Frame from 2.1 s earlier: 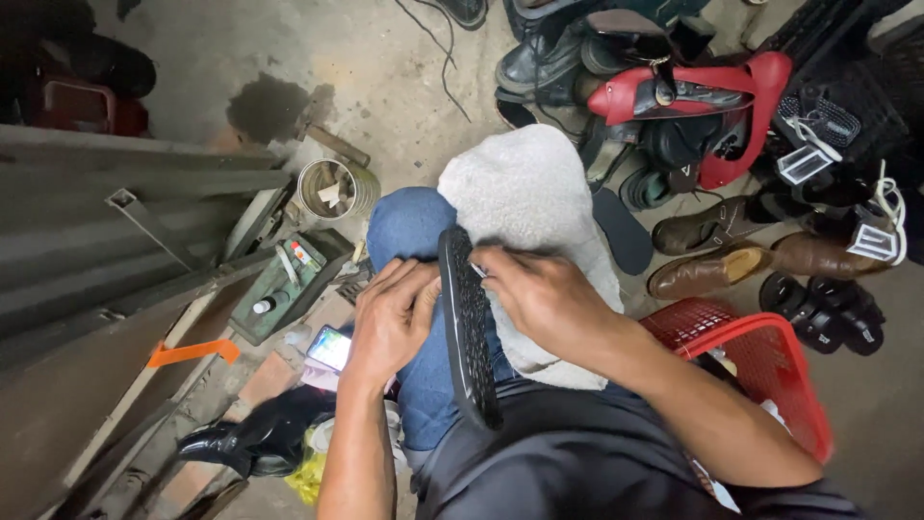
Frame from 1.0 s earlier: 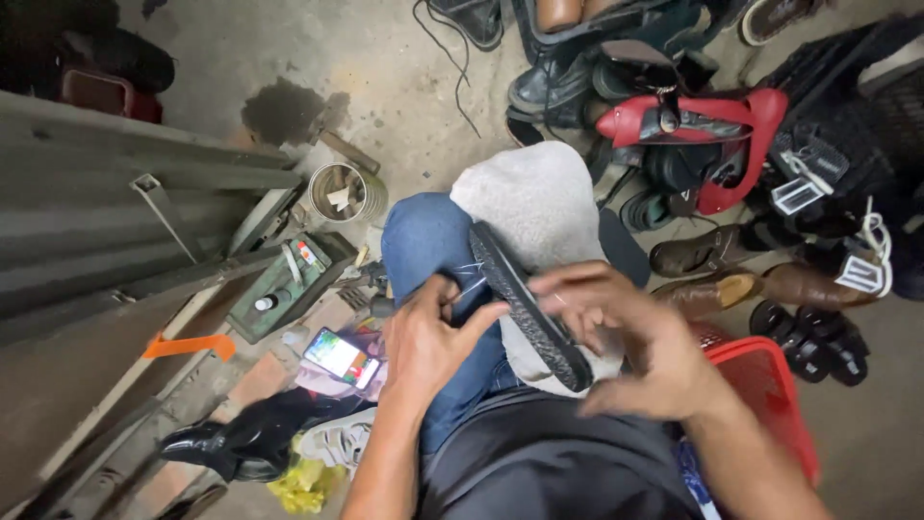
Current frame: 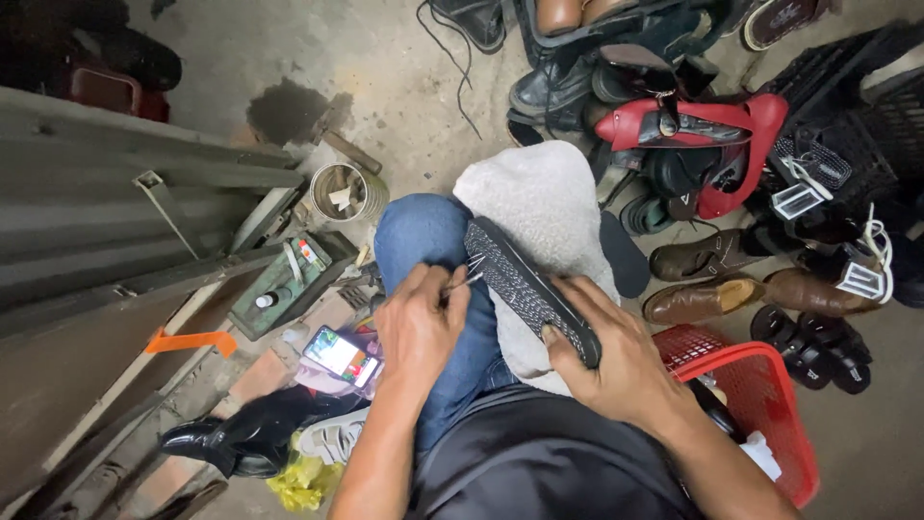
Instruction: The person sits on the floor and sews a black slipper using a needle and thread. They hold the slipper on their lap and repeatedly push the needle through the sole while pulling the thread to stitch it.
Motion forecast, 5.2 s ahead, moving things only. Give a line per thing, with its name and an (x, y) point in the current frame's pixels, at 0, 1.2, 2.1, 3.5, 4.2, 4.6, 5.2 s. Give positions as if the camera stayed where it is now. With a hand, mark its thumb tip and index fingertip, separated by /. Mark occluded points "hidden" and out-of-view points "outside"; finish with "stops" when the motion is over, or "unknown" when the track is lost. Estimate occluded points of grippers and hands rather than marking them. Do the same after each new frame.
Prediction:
black slipper with white stitching: (533, 292) (478, 310) (502, 304) (584, 264) (578, 292) (525, 322) (476, 335)
sewing awl needle: (450, 289) (344, 324) (467, 304) hidden hidden hidden hidden
white sewing thread: (474, 269) (435, 267) (418, 288) (451, 277) (451, 277) (530, 304) (503, 283)
left hand: (463, 278)/(449, 297) (361, 307)/(355, 297) (476, 303)/(476, 281) (492, 307)/(507, 282) (471, 307)/(502, 285) (454, 305)/(475, 285) (437, 299)/(459, 289)
right hand: (550, 336)/(544, 283) (612, 260)/(635, 220) (530, 420)/(541, 282) (616, 278)/(608, 320) (578, 334)/(575, 298) (519, 384)/(524, 303) (514, 293)/(518, 284)

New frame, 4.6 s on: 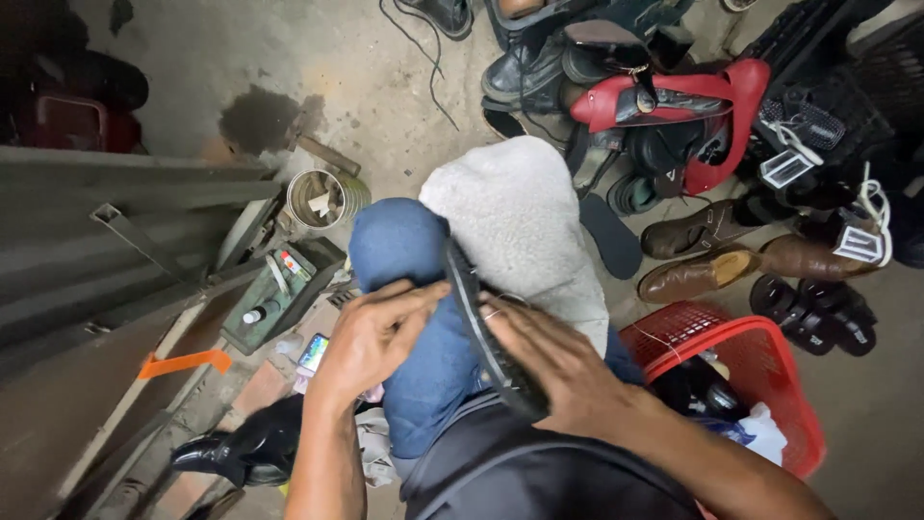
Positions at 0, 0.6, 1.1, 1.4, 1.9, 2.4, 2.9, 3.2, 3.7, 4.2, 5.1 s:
black slipper with white stitching: (491, 329) (445, 346) (457, 347) (462, 318) (431, 335) (493, 306) (498, 299) (500, 299) (506, 294) (507, 291) (485, 314)
sewing awl needle: hidden hidden hidden hidden (355, 326) (431, 307) (410, 310) (421, 336) (425, 297) (271, 371) (441, 334)
white sewing thread: (494, 311) (466, 291) (462, 282) (466, 272) (458, 282) (438, 294) (432, 276) (441, 294) (440, 270) (409, 284) (390, 305)
left hand: (421, 317)/(442, 293) (404, 311)/(425, 299) (412, 309)/(434, 300) (416, 289)/(433, 282) (387, 327)/(351, 349) (477, 320)/(430, 318) (427, 306)/(423, 289) (447, 324)/(443, 337) (450, 291)/(433, 289) (257, 376)/(263, 380) (454, 315)/(453, 294)
right hand: (494, 391)/(487, 311) (478, 299)/(482, 289) (477, 289)/(455, 278) (488, 285)/(467, 270) (493, 304)/(491, 287) (534, 390)/(521, 328) (515, 336)/(503, 283) (519, 336)/(503, 296) (525, 331)/(530, 299) (529, 333)/(539, 290) (557, 399)/(556, 341)

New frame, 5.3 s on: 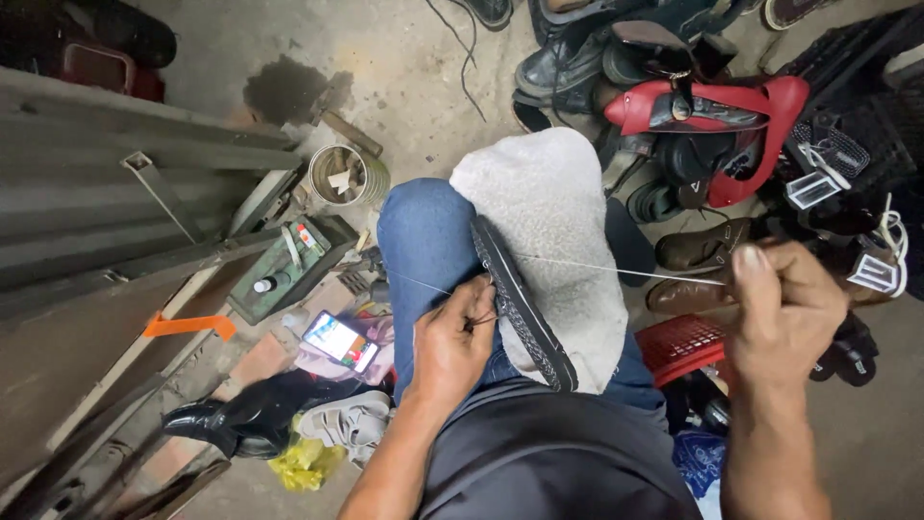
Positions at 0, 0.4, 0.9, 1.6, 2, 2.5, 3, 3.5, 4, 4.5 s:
black slipper with white stitching: (523, 303) (511, 309) (525, 306) (527, 305) (576, 281) (619, 269) (619, 270) (593, 300) (480, 319) (490, 325)
white sewing thread: (606, 269) (530, 260) (537, 267) (587, 353) (440, 285) (468, 274) (468, 274) (468, 274) (511, 317) (516, 274)
left hand: (488, 301)/(488, 280) (480, 306)/(481, 283) (485, 296)/(491, 283) (491, 294)/(494, 281) (491, 298)/(494, 275) (520, 310)/(541, 279) (511, 317)/(536, 276) (489, 310)/(522, 277) (442, 293)/(462, 275) (460, 277)/(479, 284)
right hand: (750, 259)/(745, 283) (564, 284)/(573, 237) (634, 292)/(622, 314) (570, 394)/(566, 345) (570, 311)/(579, 316) (637, 292)/(639, 295) (641, 298)/(633, 311) (590, 341)/(588, 312) (540, 354)/(532, 307) (525, 283)/(524, 280)

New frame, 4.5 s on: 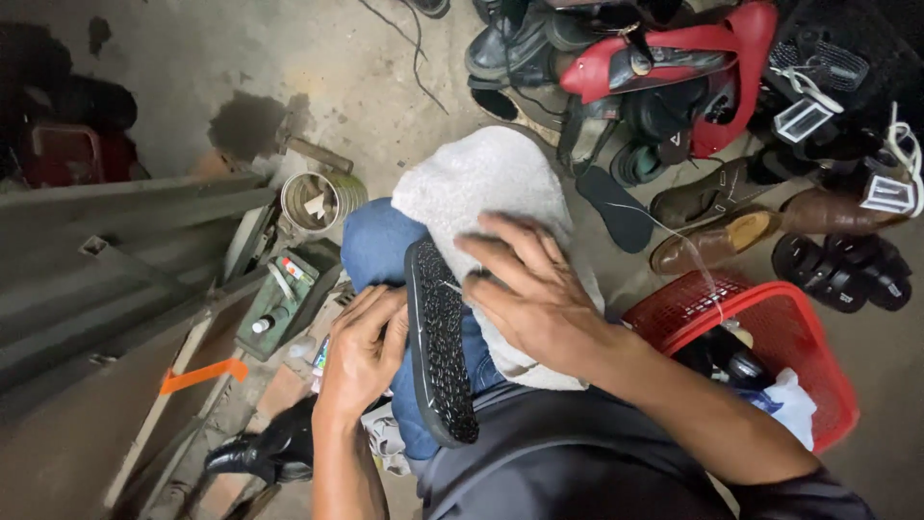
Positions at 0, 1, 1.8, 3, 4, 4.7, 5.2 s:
black slipper with white stitching: (439, 342) (462, 333) (496, 299) (503, 295) (507, 290) (506, 288) (500, 298)
sewing awl needle: hidden (407, 313) (433, 323) (431, 299) (434, 303) (445, 326) (453, 344)
white sewing thread: (453, 287) (458, 283) (433, 280) (449, 275) (452, 278) (407, 288) (398, 319)
left hand: (405, 298)/(429, 299) (421, 317)/(400, 332) (469, 322)/(441, 317) (458, 290)/(447, 283) (450, 292)/(447, 294) (214, 381)/(203, 382) (464, 312)/(461, 299)
right hand: (469, 293)/(468, 289) (485, 295)/(458, 246) (514, 352)/(496, 275) (522, 333)/(514, 290) (526, 329)/(537, 313) (532, 329)/(539, 301) (538, 392)/(554, 337)

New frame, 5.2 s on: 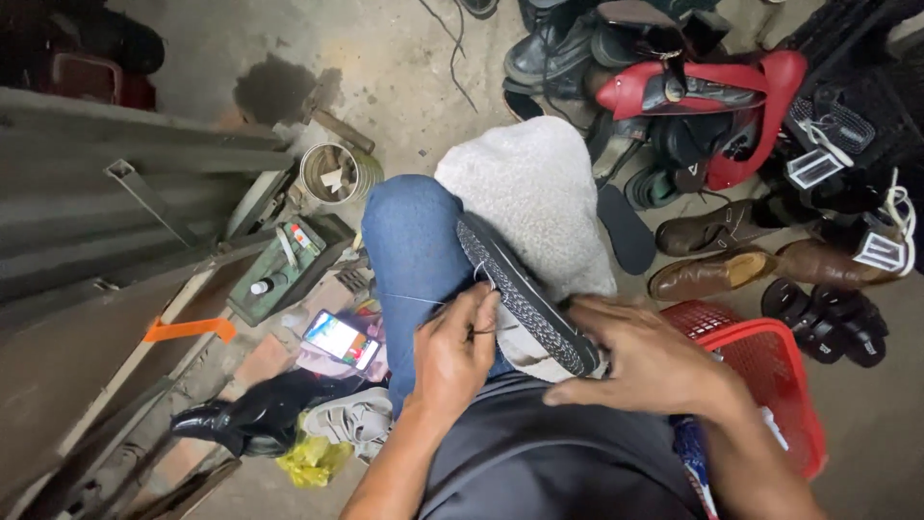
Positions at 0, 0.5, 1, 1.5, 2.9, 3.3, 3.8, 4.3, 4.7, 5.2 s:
black slipper with white stitching: (527, 295) (521, 292) (526, 284) (566, 265) (564, 285) (490, 296) (460, 313) (472, 314) stops
sewing awl needle: (476, 332) (481, 332) (479, 324) (457, 303) hidden hidden hidden hidden hidden (390, 322)
white sewing thread: (426, 299) (632, 302) (415, 300) (487, 268) (474, 267) (510, 268) (506, 262) (483, 269) (491, 278) (490, 290)
left hand: (492, 302)/(490, 290) (484, 298)/(480, 278) (480, 288)/(490, 270) (472, 288)/(478, 264) (470, 301)/(498, 259) (440, 295)/(456, 274) (437, 285)/(441, 281) (452, 302)/(449, 284) (456, 303)/(451, 281) (429, 332)/(395, 320)
right hand: (553, 392)/(572, 341) (681, 312)/(644, 302) (573, 368)/(566, 325) (605, 294)/(596, 292) (570, 337)/(570, 273) (490, 373)/(502, 286) (539, 259)/(544, 230) (506, 288)/(497, 266) (502, 299)/(493, 263) (518, 303)/(520, 296)

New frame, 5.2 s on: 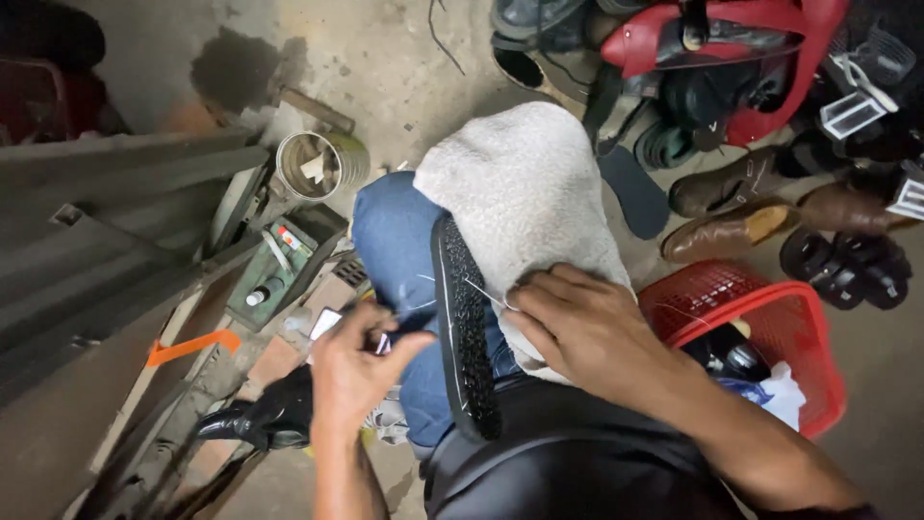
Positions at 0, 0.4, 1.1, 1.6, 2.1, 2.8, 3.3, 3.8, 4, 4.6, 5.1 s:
black slipper with white stitching: (465, 328) (511, 307) (524, 297) (517, 298) (516, 302) (511, 303) (510, 307) (508, 308) (499, 310) stops
sewing awl needle: (384, 335) (446, 308) (460, 324) (444, 313) (350, 360) (376, 354) (469, 352) (471, 353) (473, 360) stops
white sewing thread: (487, 295) (458, 293) (471, 275) (459, 276) (438, 287) (442, 281) (544, 271) (533, 259) (517, 263) (523, 288) (523, 289)
left hand: (426, 341)/(389, 331) (500, 327)/(447, 313) (480, 312)/(476, 301) (454, 293)/(440, 310) (380, 360)/(375, 364) (396, 326)/(367, 297) (482, 319)/(477, 303) (479, 319)/(475, 301) (478, 319)/(473, 304) (479, 322)/(474, 312) (471, 329)/(473, 306)
right hand: (517, 317)/(519, 309) (566, 422)/(561, 351) (554, 348)/(532, 280) (543, 342)/(534, 279) (536, 348)/(537, 270) (530, 367)/(532, 272) (626, 281)/(605, 264) (627, 233)/(651, 255) (527, 280)/(536, 234) (599, 267)/(631, 303) (556, 415)/(536, 287)

